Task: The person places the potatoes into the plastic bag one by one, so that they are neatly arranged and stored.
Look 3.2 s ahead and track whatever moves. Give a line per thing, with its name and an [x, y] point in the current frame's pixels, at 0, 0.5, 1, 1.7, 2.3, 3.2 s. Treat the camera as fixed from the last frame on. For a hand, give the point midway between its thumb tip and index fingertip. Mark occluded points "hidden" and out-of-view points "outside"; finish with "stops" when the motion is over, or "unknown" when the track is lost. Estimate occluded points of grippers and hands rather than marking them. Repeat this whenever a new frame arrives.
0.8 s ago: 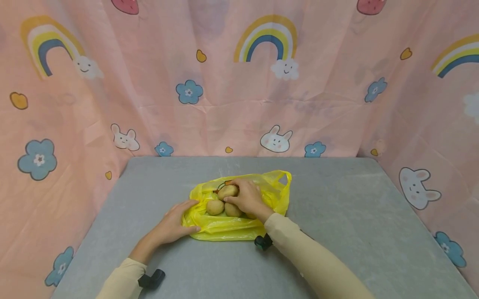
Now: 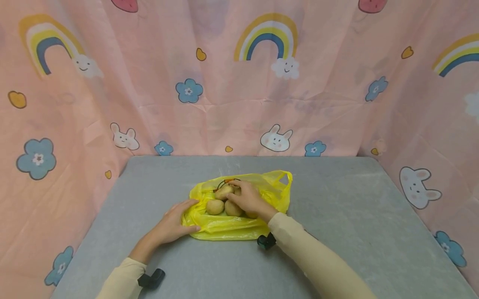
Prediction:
right hand: [233, 188] [236, 186] [238, 185] [243, 188] [248, 191] [259, 194]

